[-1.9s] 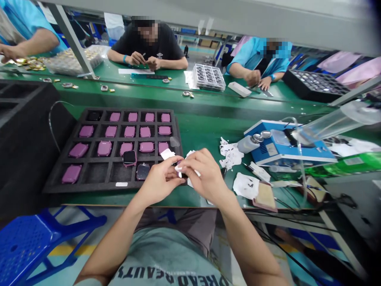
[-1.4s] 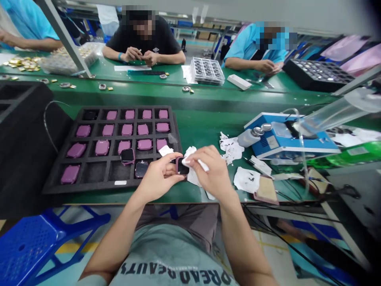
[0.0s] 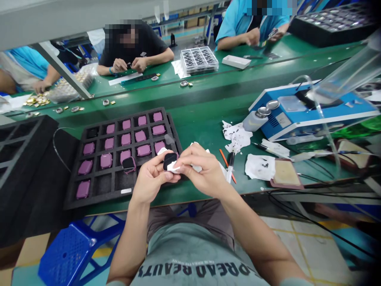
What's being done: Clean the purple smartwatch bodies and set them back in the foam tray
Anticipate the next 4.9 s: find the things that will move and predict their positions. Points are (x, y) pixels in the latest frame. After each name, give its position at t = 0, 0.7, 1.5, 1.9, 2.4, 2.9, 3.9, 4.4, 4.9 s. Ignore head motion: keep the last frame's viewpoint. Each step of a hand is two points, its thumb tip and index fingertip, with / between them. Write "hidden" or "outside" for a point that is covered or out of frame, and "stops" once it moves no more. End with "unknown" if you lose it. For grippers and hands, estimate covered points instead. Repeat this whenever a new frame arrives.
small folded white wipe: (173, 167) (179, 150) (174, 157) (173, 168) (173, 169) (187, 164) (187, 156) (183, 162) (173, 166)
left hand: (176, 174)/(173, 152) (173, 176)/(172, 152) (171, 172)/(172, 153) (179, 177)/(170, 158) (182, 178)/(170, 161) (169, 172)/(170, 161) (173, 170)/(168, 160) stops
right hand: (177, 162)/(173, 166) (181, 147)/(178, 151) (175, 158)/(172, 161) (176, 169)/(172, 171) (179, 169)/(176, 172) (190, 164)/(187, 165) (186, 161)/(181, 156) (185, 159)/(182, 162) (177, 162)/(174, 168)

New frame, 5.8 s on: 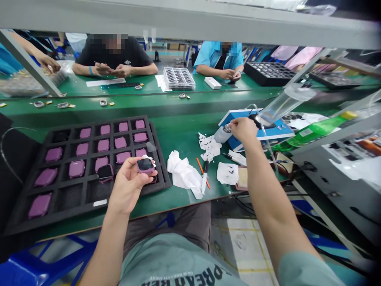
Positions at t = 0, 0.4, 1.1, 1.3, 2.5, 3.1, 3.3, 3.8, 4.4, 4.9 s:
purple smartwatch body: (145, 165) (145, 169) (148, 172) (145, 174) (146, 176) (147, 176) (145, 176) (146, 177) (150, 176) (140, 170)
small folded white wipe: (229, 126) (225, 128) (162, 168) (151, 171) (151, 174) (162, 176) (165, 174) (163, 175) (169, 175) (229, 125)
left hand: (150, 174)/(141, 162) (145, 175)/(142, 165) (148, 177)/(146, 168) (147, 177)/(146, 169) (153, 180)/(148, 172) (144, 180)/(147, 171) (143, 180)/(148, 171) (143, 183)/(148, 171) (148, 186)/(149, 170) (144, 178)/(142, 166)
right hand: (229, 126)/(229, 126) (218, 124)/(220, 131) (165, 168)/(162, 172) (157, 171)/(152, 177) (155, 173)/(153, 179) (164, 174)/(164, 178) (167, 172)/(167, 177) (164, 174)/(165, 178) (172, 170)/(171, 174) (229, 127)/(230, 130)

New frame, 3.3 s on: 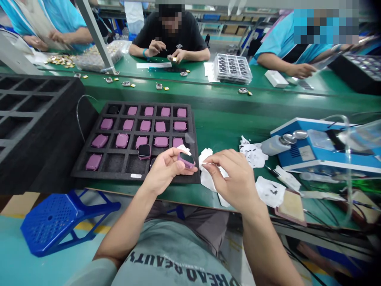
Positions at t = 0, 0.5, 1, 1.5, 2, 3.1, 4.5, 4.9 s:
purple smartwatch body: (186, 160) (187, 161) (191, 162) (182, 153) (188, 159) (194, 165) (194, 170) (195, 170)
small folded white wipe: (204, 164) (205, 166) (211, 167) (293, 130) (282, 137) (194, 176) (193, 163) (195, 159)
left hand: (188, 163)/(187, 156) (187, 166)/(188, 157) (192, 171)/(188, 156) (188, 163)/(182, 150) (197, 174)/(181, 152) (203, 188)/(201, 155) (200, 191)/(199, 155) (200, 194)/(201, 160)
right hand: (206, 164)/(205, 168) (206, 165)/(206, 169) (217, 163)/(215, 167) (293, 133)/(292, 137) (274, 129)/(284, 139) (197, 166)/(191, 173) (198, 162)/(191, 167) (200, 154)/(193, 159)

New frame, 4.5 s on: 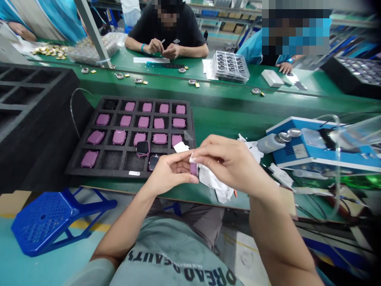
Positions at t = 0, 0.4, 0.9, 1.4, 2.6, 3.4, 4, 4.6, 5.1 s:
purple smartwatch body: (193, 168) (194, 167) (195, 167) (189, 157) (188, 158) (195, 164) (197, 162) stops
small folded white wipe: (193, 160) (195, 156) (195, 156) (189, 166) (199, 164) (204, 172) (203, 162) (204, 168) (202, 159)
left hand: (199, 189)/(199, 152) (199, 191)/(200, 157) (201, 192)/(202, 157) (199, 182)/(192, 150) (199, 178)/(189, 147) (205, 184)/(199, 152) (202, 172)/(204, 152) stops
right hand: (198, 159)/(190, 165) (199, 152)/(193, 156) (200, 153)/(194, 157) (198, 167)/(188, 169) (205, 165)/(200, 168) (205, 172)/(202, 174) (205, 163)/(202, 166) (204, 164)/(201, 167) (205, 161)/(201, 164)

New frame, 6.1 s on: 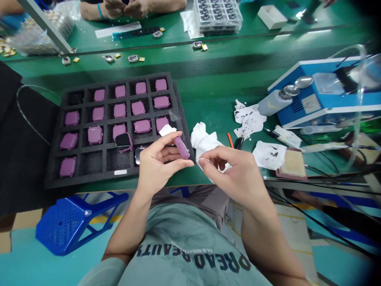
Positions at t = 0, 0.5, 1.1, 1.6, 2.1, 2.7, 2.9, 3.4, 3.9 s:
purple smartwatch body: (182, 148) (177, 145) (165, 139) (162, 140) (161, 139) (157, 137) (162, 142) (173, 153) (187, 154)
small folded white wipe: (201, 161) (184, 154) (171, 147) (182, 141) (165, 143) (170, 137) (172, 139) (176, 144) (202, 133)
left hand: (197, 165)/(183, 134) (193, 163)/(178, 135) (172, 148)/(167, 132) (158, 139)/(165, 134) (166, 144)/(166, 132) (151, 140)/(163, 133) (164, 153)/(166, 132) (185, 171)/(175, 140) (193, 167)/(187, 144)
right hand: (203, 160)/(201, 165) (191, 156)/(183, 160) (182, 148)/(172, 153) (187, 141)/(182, 145) (176, 143)/(168, 150) (178, 136)/(173, 140) (174, 136)/(172, 139) (178, 137)/(176, 144) (203, 133)/(200, 137)

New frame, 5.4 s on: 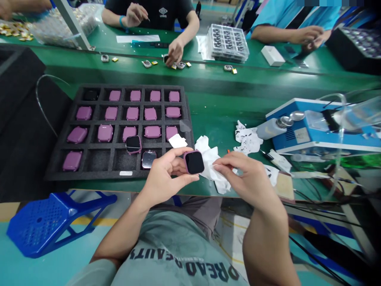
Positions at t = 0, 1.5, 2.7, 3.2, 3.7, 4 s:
purple smartwatch body: (194, 162) (193, 163) (179, 152) stops
small folded white wipe: (213, 167) (210, 153) hidden hidden hidden hidden
clear protective screen film: (185, 126) (185, 126) (188, 126) (179, 152) stops
left hand: (202, 181)/(193, 153) (200, 181)/(194, 155) (183, 166)/(177, 139) stops
right hand: (216, 165)/(214, 170) (194, 147)/(190, 151) (188, 128)/(196, 140) (181, 152)/(189, 162) stops

